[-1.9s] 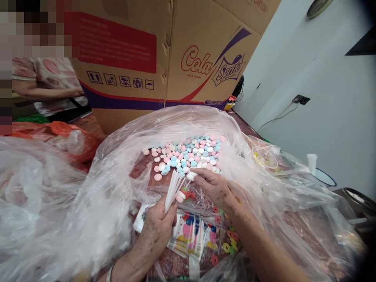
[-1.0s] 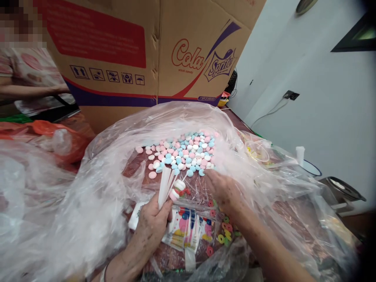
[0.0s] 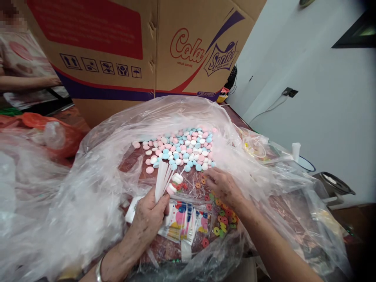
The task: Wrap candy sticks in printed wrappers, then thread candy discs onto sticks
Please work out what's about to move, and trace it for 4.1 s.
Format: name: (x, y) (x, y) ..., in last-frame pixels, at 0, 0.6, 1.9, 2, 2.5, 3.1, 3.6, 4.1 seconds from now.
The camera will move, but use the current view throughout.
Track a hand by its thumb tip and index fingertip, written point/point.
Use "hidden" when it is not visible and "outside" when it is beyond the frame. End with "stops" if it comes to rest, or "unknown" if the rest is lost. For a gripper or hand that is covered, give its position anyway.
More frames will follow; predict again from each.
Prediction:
bundle of white sticks: (162, 182) (170, 183) (152, 179) (152, 179) (154, 179) (163, 182) stops
pink, white and blue candy skewer: (176, 182) (182, 186) (169, 178) (169, 178) (170, 178) (178, 181) stops
white candy disc: (177, 179) (184, 184) (171, 175) (171, 176) (172, 176) (179, 180) stops
orange ring candy: hidden (198, 172) (173, 170) (173, 170) (175, 170) (183, 175) stops
right hand: (208, 178)/(204, 181) (198, 174)/(196, 173) (199, 172)/(196, 170) (196, 175)/(195, 170) (188, 169)/(185, 169) (190, 165)/(191, 163) (190, 167)/(191, 160) (186, 172)/(184, 163)

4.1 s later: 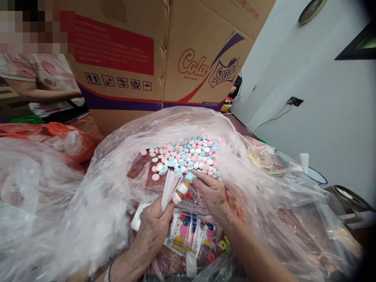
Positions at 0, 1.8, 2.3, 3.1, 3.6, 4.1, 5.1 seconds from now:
bundle of white sticks: (169, 190) (159, 209) (164, 210) (163, 211) (163, 211) (166, 211) (170, 211)
pink, white and blue candy skewer: (183, 190) (289, 224) stops
blue and white candy skewer: hidden (155, 179) (174, 197) (177, 205) (176, 206) (182, 209) (186, 211)
white candy disc: (183, 189) (291, 224) (291, 224) (291, 224) (291, 224) (291, 224) hidden
blue and white candy disc: (190, 177) (280, 211) stops
left hand: (174, 200)/(172, 213) (168, 195)/(174, 196) (184, 217)/(185, 224) (177, 225)/(179, 233) (180, 228)/(176, 231) (179, 228)/(176, 237) (181, 229)/(179, 238)
right hand: (192, 180)/(191, 171) outside/(238, 244) (213, 193)/(205, 186) (200, 177)/(195, 177) (206, 183)/(202, 181) (194, 175)/(194, 168) (198, 181)/(196, 180)

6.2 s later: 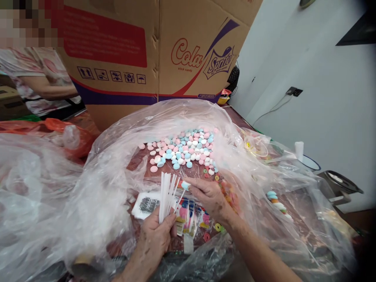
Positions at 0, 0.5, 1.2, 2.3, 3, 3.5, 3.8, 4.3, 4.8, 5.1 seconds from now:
blue and white candy disc: (186, 186) (175, 206) (177, 204) (182, 207) (180, 208) (178, 205) stops
right hand: (189, 188)/(181, 180) (187, 195)/(178, 192) (211, 180)/(208, 183) (199, 184)/(195, 181) (191, 192)/(184, 187) (188, 168)/(189, 165) (187, 161)/(183, 156) (185, 162)/(179, 162) (186, 173)/(186, 169) (187, 174)/(188, 166)

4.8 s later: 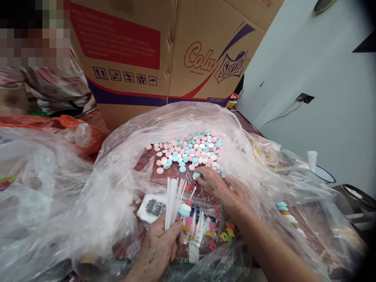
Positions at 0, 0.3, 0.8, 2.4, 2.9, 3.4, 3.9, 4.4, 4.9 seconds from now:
blue and white candy skewer: (190, 200) (190, 199) (189, 199) (187, 200) (189, 200) (190, 200) (193, 203) (192, 209) (188, 201)
blue and white candy disc: (197, 175) (197, 175) (197, 175) (188, 198) (190, 198) (191, 198) (194, 200) (192, 208) (189, 199)
right hand: (193, 177)/(193, 172) (194, 178)/(194, 170) (196, 177)/(193, 175) (203, 191)/(193, 186) (214, 187)/(212, 187) (207, 186)/(203, 186) (199, 193)/(196, 190) (197, 200)/(190, 199) (198, 164)/(193, 162)

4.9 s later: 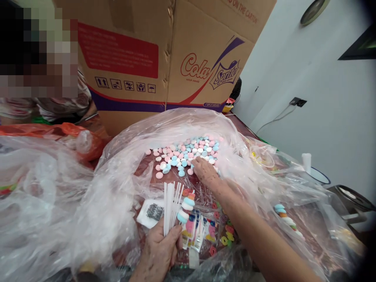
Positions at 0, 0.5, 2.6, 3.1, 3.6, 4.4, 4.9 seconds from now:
blue and white candy skewer: (187, 205) (188, 205) (185, 208) (256, 200) (297, 221) stops
blue and white candy disc: (183, 216) (182, 216) (180, 218) (251, 212) hidden hidden hidden
blue and white candy disc: (188, 204) (188, 203) (186, 207) (252, 197) hidden hidden hidden
right hand: (197, 168)/(191, 166) (192, 175)/(187, 173) (193, 200)/(183, 195) (256, 194)/(251, 174) (296, 205)/(292, 199) (197, 171)/(191, 170) (194, 164)/(190, 162)

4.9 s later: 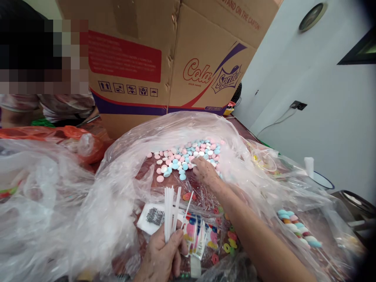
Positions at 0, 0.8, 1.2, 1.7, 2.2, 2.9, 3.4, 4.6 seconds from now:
pink and white candy disc: hidden hidden hidden (190, 177) (193, 177) (198, 188) (194, 194) (185, 216)
left hand: (184, 227)/(182, 228) (184, 227)/(182, 230) (185, 228)/(182, 233) (184, 227)/(181, 230) (184, 227)/(182, 230) (186, 227)/(184, 234) (185, 227)/(183, 233) (186, 228)/(181, 236)
right hand: (195, 167)/(191, 165) (195, 179)/(190, 179) (195, 177)/(191, 175) (191, 178)/(188, 176) (191, 177)/(190, 177) (198, 189)/(195, 186) (193, 194)/(187, 191) (226, 202)/(225, 207)

